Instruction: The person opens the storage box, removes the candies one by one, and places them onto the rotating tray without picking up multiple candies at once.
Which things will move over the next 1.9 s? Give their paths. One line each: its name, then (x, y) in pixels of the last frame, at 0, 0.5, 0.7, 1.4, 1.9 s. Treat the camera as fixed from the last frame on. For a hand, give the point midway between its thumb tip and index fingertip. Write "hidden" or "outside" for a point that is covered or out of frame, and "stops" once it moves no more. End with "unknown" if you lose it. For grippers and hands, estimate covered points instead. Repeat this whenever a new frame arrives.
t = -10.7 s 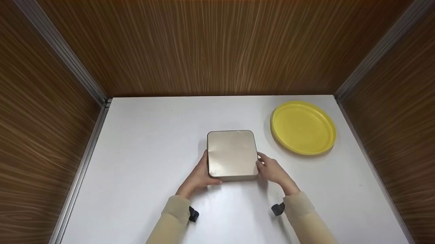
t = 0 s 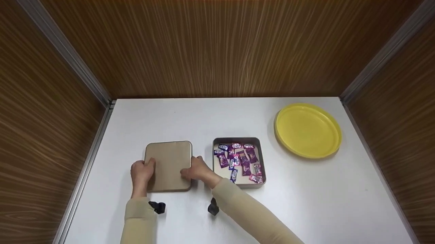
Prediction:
right hand: (189, 166) (186, 169) (186, 170) (187, 163) (198, 158)

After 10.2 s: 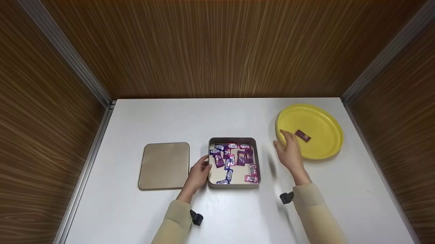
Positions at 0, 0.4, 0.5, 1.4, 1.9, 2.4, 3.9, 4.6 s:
purple wrapped candy: (241, 158) (241, 158) (241, 158) hidden hidden hidden (241, 158) (260, 152)
right hand: (281, 134) (256, 146) (252, 150) (242, 157) (242, 159) (240, 160) (246, 157) (263, 150)

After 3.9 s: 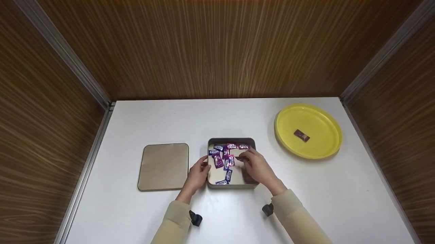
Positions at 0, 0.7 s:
purple wrapped candy: (240, 159) (258, 152)
right hand: (245, 157) (262, 150)

